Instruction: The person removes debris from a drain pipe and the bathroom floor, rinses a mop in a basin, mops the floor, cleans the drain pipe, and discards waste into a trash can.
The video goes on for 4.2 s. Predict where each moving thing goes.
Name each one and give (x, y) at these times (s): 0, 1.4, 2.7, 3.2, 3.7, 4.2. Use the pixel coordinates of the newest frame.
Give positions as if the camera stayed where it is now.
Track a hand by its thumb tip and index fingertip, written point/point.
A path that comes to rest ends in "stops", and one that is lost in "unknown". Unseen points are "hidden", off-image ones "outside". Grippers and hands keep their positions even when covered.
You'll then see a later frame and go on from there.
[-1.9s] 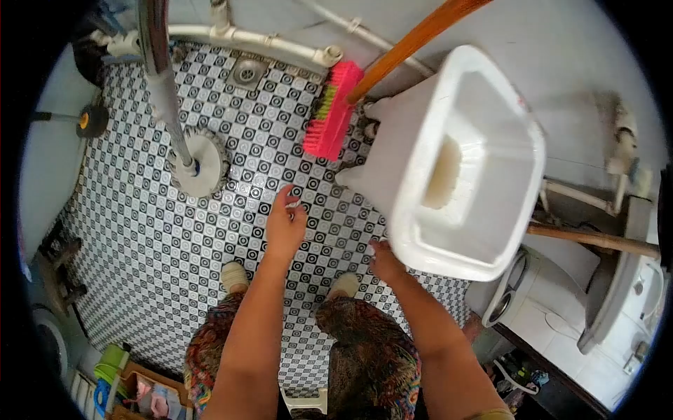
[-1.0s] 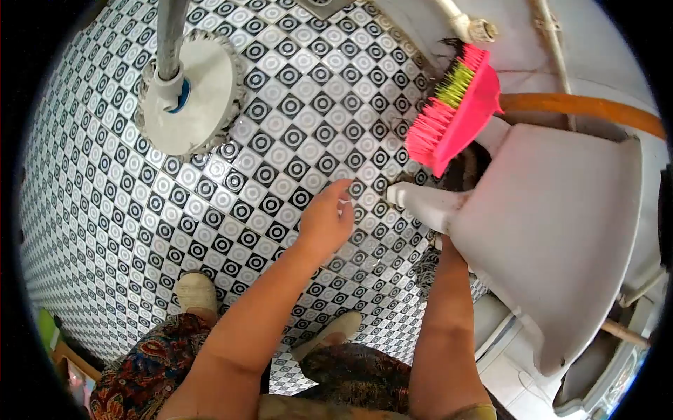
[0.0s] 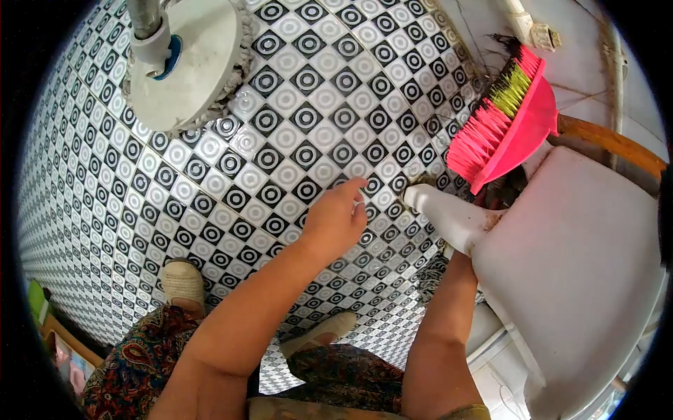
left hand: (360, 207)/(363, 185) (356, 209)/(367, 193) (362, 210)/(372, 197) stops

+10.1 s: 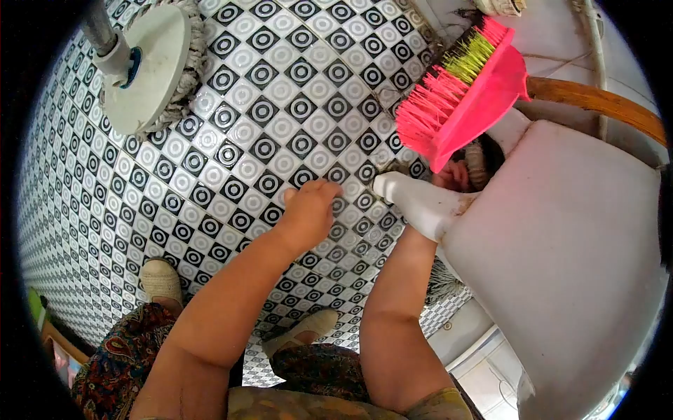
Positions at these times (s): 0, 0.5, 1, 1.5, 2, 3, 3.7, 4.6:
dirty corrugated drain hose: (476, 165) (479, 164) (475, 165) (479, 164) (475, 159) (473, 162) (474, 147) (468, 156)
left hand: (326, 207)/(339, 195) (325, 210)/(339, 195) (325, 209)/(339, 195) (324, 211)/(339, 196) (326, 210)/(340, 196) (325, 211)/(339, 198) (480, 153)/(457, 148) (468, 174)/(452, 158)
right hand: (471, 180)/(471, 181) (474, 170)/(474, 153) (472, 160)/(469, 140) (473, 176)/(471, 153) (470, 172)/(472, 157) (465, 191)/(465, 186) (456, 196)/(453, 198) (468, 209)/(464, 207)

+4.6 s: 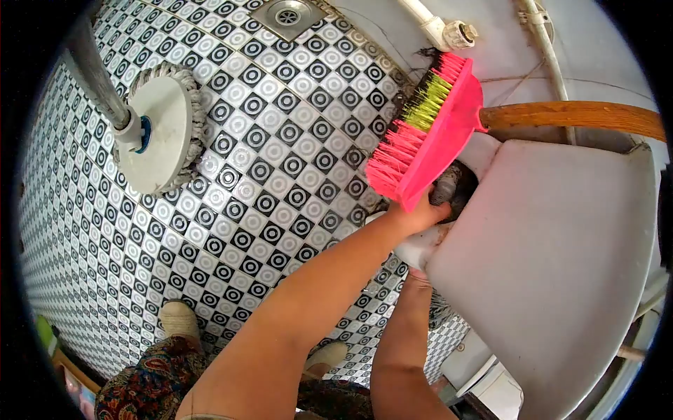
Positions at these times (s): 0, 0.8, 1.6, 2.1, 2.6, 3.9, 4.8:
dirty corrugated drain hose: (445, 187) (436, 189) (427, 199) hidden hidden hidden hidden
left hand: (446, 204)/(431, 191) (441, 204)/(418, 184) (423, 206)/(414, 178) (408, 204)/(400, 189) (409, 196)/(391, 189) (421, 172)/(413, 151) (419, 171)/(414, 149)
right hand: (453, 234)/(448, 233) (464, 246)/(460, 241) (468, 248)/(464, 241) (467, 247)/(463, 238) (464, 247)/(460, 237) (412, 184)/(433, 180) (436, 164)/(451, 167)

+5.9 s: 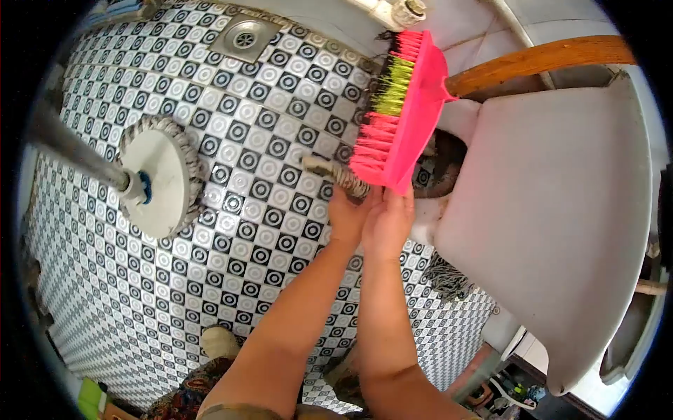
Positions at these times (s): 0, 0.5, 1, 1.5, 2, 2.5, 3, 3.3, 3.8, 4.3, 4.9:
dirty corrugated drain hose: (353, 184) (369, 197) (369, 194) (377, 196) (377, 197) (377, 197) (372, 198) (349, 143) (356, 114) (357, 117) (352, 138)
dirty strip of clear tape: hidden hidden hidden (353, 192) (351, 193) (303, 227) (288, 231) (295, 224) (291, 225) (293, 226) (275, 196)
left hand: (372, 193)/(354, 181) (361, 194)/(352, 201) (358, 186)/(349, 202) (345, 193)/(354, 209) (342, 211)/(339, 212) (266, 248)/(264, 244) (257, 239)/(249, 236) (271, 238)/(266, 236) (273, 238)/(266, 234) (271, 246)/(271, 239) (263, 225)/(259, 218)
right hand: (398, 178)/(398, 163) (380, 212)/(388, 187) (376, 219)/(387, 191) (353, 248)/(358, 219) (343, 276)/(341, 254) (355, 269)/(348, 256) (352, 215)/(354, 193) (364, 163)/(363, 151) (373, 183)/(377, 167) (402, 152)/(400, 144) (404, 162)/(397, 155)

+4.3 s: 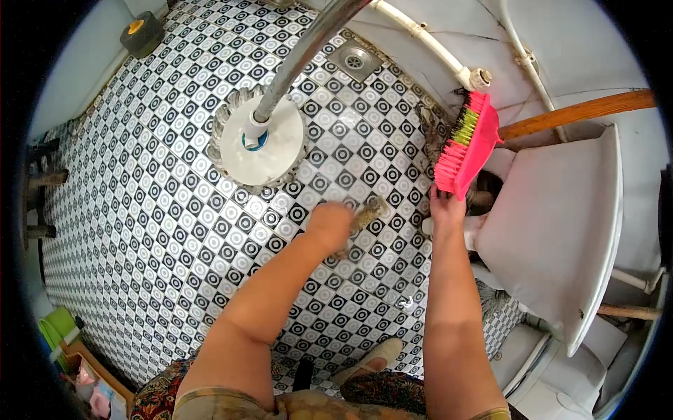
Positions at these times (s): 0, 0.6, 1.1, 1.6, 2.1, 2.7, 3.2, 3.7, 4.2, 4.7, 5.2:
dirty corrugated drain hose: (432, 145) (427, 158) (427, 153) (429, 154) (436, 144) (420, 163) (431, 138) stops
dirty strip of clear tape: (367, 214) (364, 184) (364, 183) (372, 178) (376, 177) (380, 179) (382, 182) (389, 186) (403, 185) (385, 225) (443, 301)
left hand: (344, 226)/(345, 221) (348, 204)/(346, 198) (348, 204)/(346, 199) (358, 200)/(354, 195) (360, 200)/(357, 195) (366, 200)/(361, 197) (367, 202)/(364, 197) (383, 198)/(382, 195) (402, 200)/(399, 200) (375, 215)/(381, 213) (458, 264)/(437, 262)
right hand: (457, 179)/(455, 173) (458, 186)/(453, 181) (461, 176)/(454, 170) (463, 183)/(458, 173) (461, 186)/(458, 174) (429, 192)/(425, 183) (413, 197)/(415, 182) (371, 248)/(377, 231) (370, 239)/(371, 230) (387, 237)/(399, 217) (442, 316)/(459, 297)

